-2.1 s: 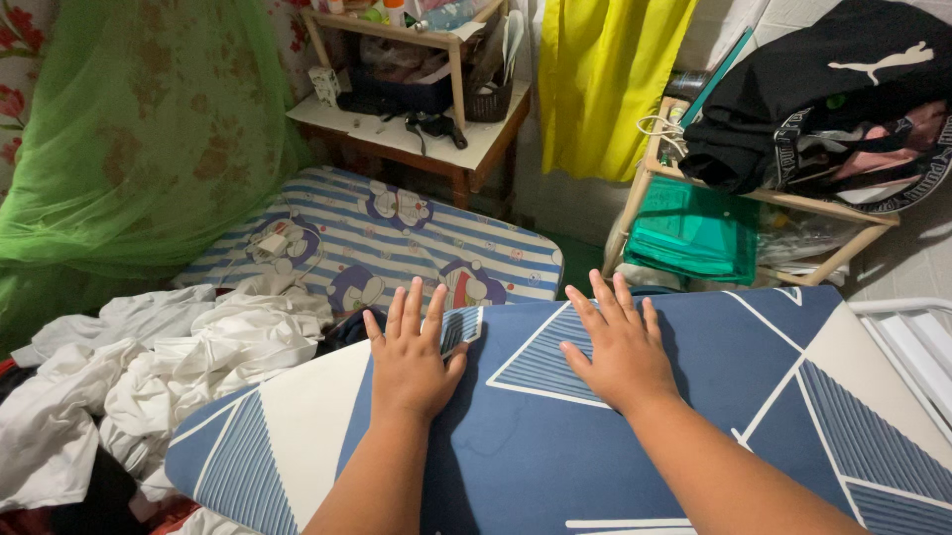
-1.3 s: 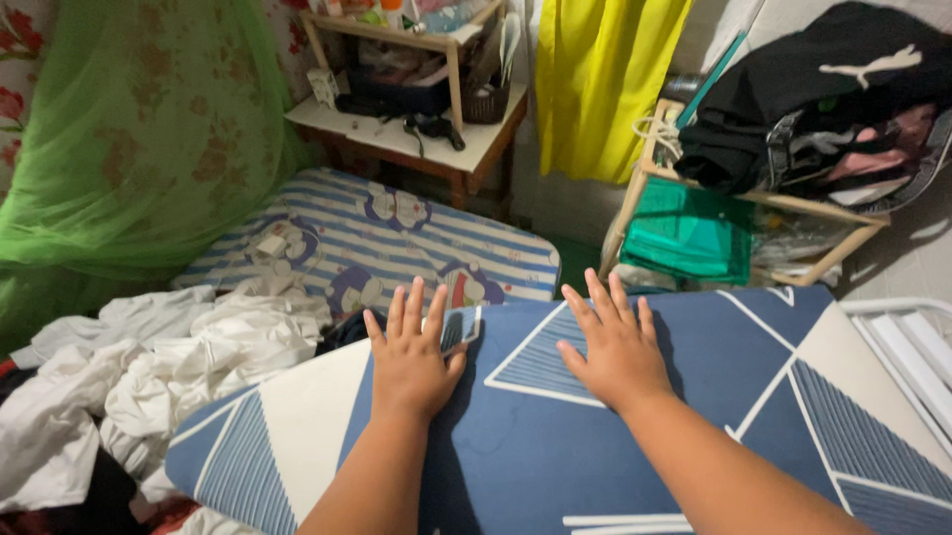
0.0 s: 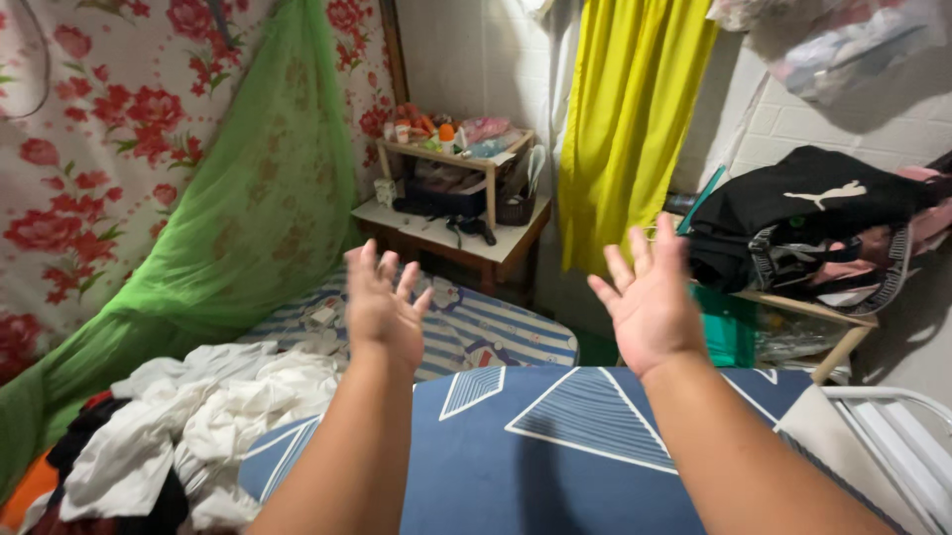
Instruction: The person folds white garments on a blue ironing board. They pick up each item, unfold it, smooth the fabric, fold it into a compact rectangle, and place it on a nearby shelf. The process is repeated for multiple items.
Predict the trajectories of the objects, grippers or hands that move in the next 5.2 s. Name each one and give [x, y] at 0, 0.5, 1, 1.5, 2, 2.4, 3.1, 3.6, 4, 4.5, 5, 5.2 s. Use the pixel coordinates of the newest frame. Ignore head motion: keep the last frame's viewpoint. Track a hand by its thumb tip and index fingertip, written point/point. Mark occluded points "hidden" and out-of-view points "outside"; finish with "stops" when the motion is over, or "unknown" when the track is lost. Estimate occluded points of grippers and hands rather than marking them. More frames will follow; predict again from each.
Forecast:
white T-shirt: [126, 453] [126, 453] [126, 453] [126, 453] [126, 453] [127, 414] [329, 371] [457, 391] [546, 423] [517, 369] [534, 453] [534, 460]
left hand: [351, 252]/[368, 242] [182, 314]/[242, 276] [135, 401]/[52, 350] [105, 440]/[60, 411] [151, 459]/[117, 427] [179, 439]/[178, 436] [217, 293]/[203, 278] [349, 444]/[368, 425] [438, 412]/[408, 382] [398, 340]/[399, 349] [437, 425]/[418, 408] [444, 450]/[413, 455]
right hand: [684, 242]/[661, 220] [596, 234]/[561, 217] [274, 347]/[262, 275] [224, 363]/[204, 305] [245, 372]/[225, 322] [257, 373]/[235, 326] [440, 314]/[432, 315] [652, 386]/[630, 367] [650, 415]/[658, 367] [695, 333]/[687, 334] [669, 378]/[662, 376] [621, 401]/[628, 384]

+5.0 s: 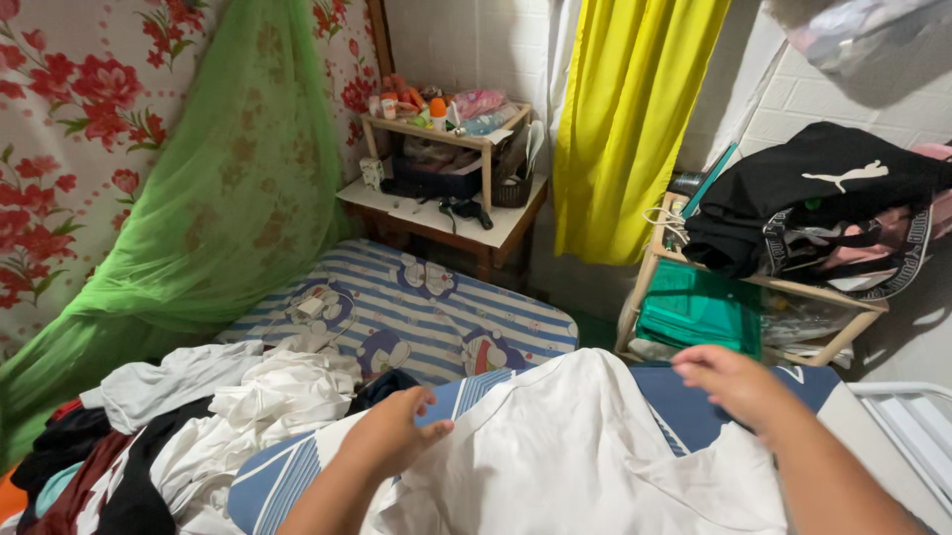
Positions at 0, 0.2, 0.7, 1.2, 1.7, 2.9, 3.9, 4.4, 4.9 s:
white T-shirt: [558, 453] [553, 457] [534, 451] [523, 458] [578, 316] [560, 420] [542, 386] [537, 315] [539, 333]
left hand: [451, 423]/[429, 404] [457, 448]/[424, 452] [455, 409]/[451, 396] [492, 419]/[486, 402] [466, 315]/[432, 249] [417, 431]/[407, 436] [384, 378]/[404, 365] [363, 271]/[363, 255] [388, 301]/[387, 294]
right hand: [686, 368]/[677, 366] [636, 393]/[642, 374] [620, 404]/[623, 384] [599, 443]/[589, 405] [752, 257]/[775, 233] [721, 424]/[728, 415] [696, 370]/[681, 354] [753, 268]/[741, 242] [749, 274]/[741, 256]

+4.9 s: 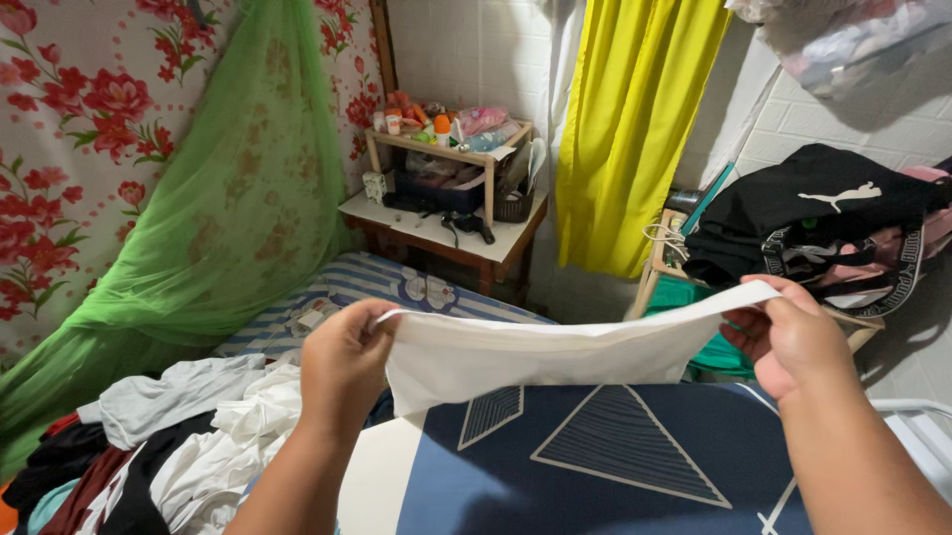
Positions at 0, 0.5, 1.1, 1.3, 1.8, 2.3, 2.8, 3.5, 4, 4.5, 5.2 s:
white T-shirt: [550, 357] [571, 446] [564, 464] [567, 465] [544, 397] [484, 317] [566, 317] [560, 442] [571, 443] [575, 446] [549, 413]
left hand: [396, 324]/[395, 317] [445, 507]/[458, 486] [535, 461]/[542, 449] [545, 457]/[553, 449] [511, 346]/[522, 327] [476, 400]/[473, 365] [419, 356]/[432, 332] [422, 465]/[413, 451] [395, 407]/[399, 385] [397, 427]/[397, 435] [401, 330]/[395, 322]
right hand: [758, 296]/[750, 278] [742, 433]/[726, 423] [570, 420]/[560, 402] [564, 416]/[570, 405] [535, 350]/[510, 329] [516, 302]/[507, 276] [759, 319]/[749, 291] [697, 450]/[702, 437] [732, 442]/[732, 436] [718, 404]/[707, 407] [723, 331]/[707, 313]

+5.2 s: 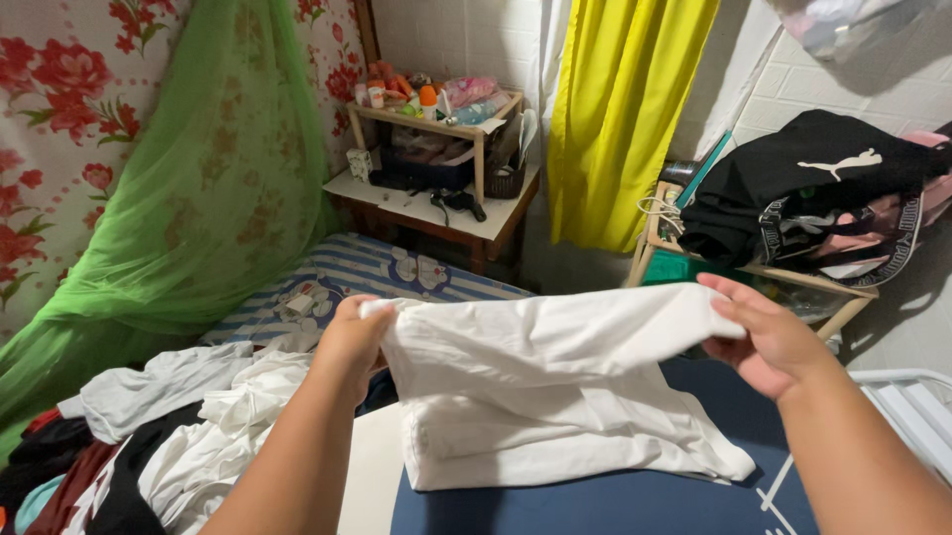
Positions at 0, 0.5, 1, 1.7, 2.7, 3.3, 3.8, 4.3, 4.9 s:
white T-shirt: [543, 386] [561, 400] [564, 411] [577, 336] [568, 423] [566, 419] [570, 428] [573, 426] [574, 436]
left hand: [389, 307]/[383, 300] [413, 364]/[405, 329] [431, 448]/[411, 400] [374, 329]/[374, 319] [415, 442]/[398, 446] [419, 433]/[426, 427] [418, 496]/[412, 497] [407, 509]/[409, 502] [380, 526]/[381, 470]
right hand: [719, 298]/[703, 280] [736, 357]/[719, 343] [708, 429]/[720, 410] [774, 298]/[764, 298] [731, 423]/[733, 425] [723, 432]/[732, 422] [747, 445]/[761, 441] [759, 461]/[795, 479] [770, 478]/[768, 469]

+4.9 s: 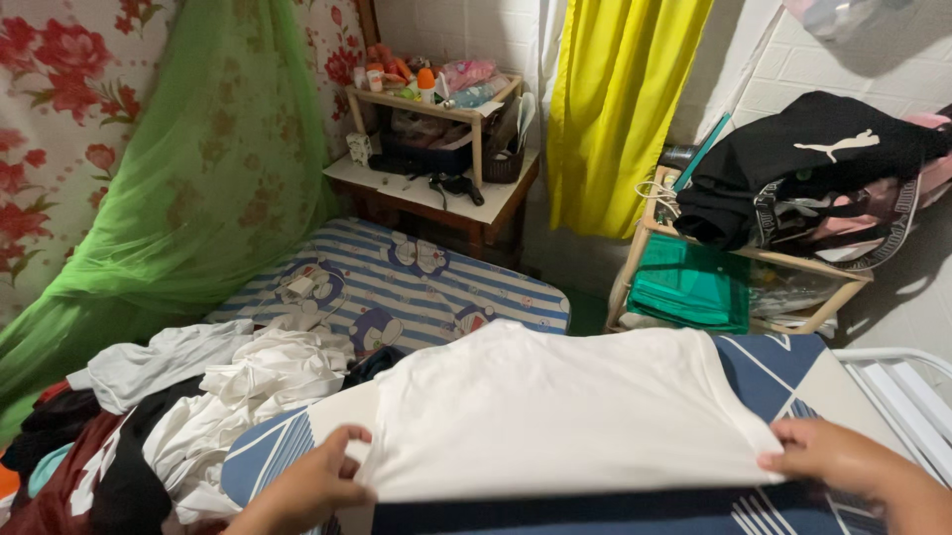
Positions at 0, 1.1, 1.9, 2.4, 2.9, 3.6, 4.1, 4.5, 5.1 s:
white T-shirt: [562, 416] [538, 430] [555, 432] [551, 382] [558, 418] [550, 403] [566, 413] [553, 412] [564, 409]
left hand: [371, 496]/[374, 445] [416, 413]/[364, 373] [412, 394]/[408, 378] [387, 323]/[368, 304] [393, 479]/[399, 434] [534, 476]/[550, 442] [531, 486]/[532, 423] [456, 470]/[454, 407] [527, 444]/[534, 402]
right hand: [754, 459]/[754, 452] [639, 388]/[652, 343] [693, 360]/[692, 352] [717, 309]/[719, 290] [755, 434]/[750, 406] [571, 430]/[555, 395] [634, 369]/[647, 332] [638, 365]/[649, 327] [564, 426]/[551, 409]

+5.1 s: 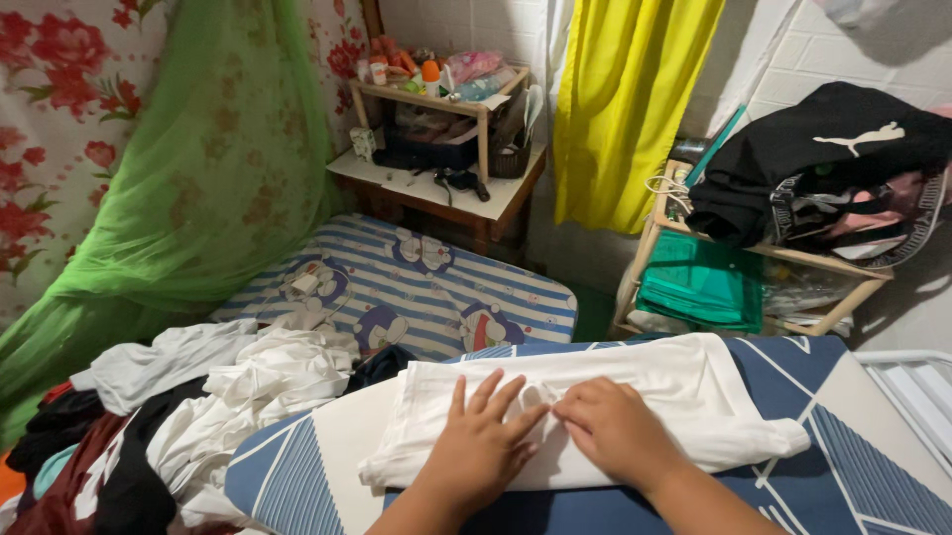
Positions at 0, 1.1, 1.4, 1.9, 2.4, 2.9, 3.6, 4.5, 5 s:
white T-shirt: [573, 413] [574, 413] [567, 407] [492, 429] [457, 426] [479, 426] [483, 435] [498, 394] [494, 410]
left hand: [535, 449]/[542, 406] [535, 447]/[531, 388] [491, 392]/[487, 364] [441, 358]/[459, 351] [389, 432]/[408, 384] [495, 445]/[474, 391] [455, 403]/[453, 338] [468, 457]/[458, 369] [469, 489]/[477, 447]
right hand: [573, 430]/[559, 413] [724, 404]/[730, 400] [712, 370]/[706, 361] [494, 383]/[488, 378] [504, 418]/[499, 370] [491, 446]/[492, 386] [526, 431]/[543, 401] [543, 463]/[507, 434] [533, 452]/[515, 417]

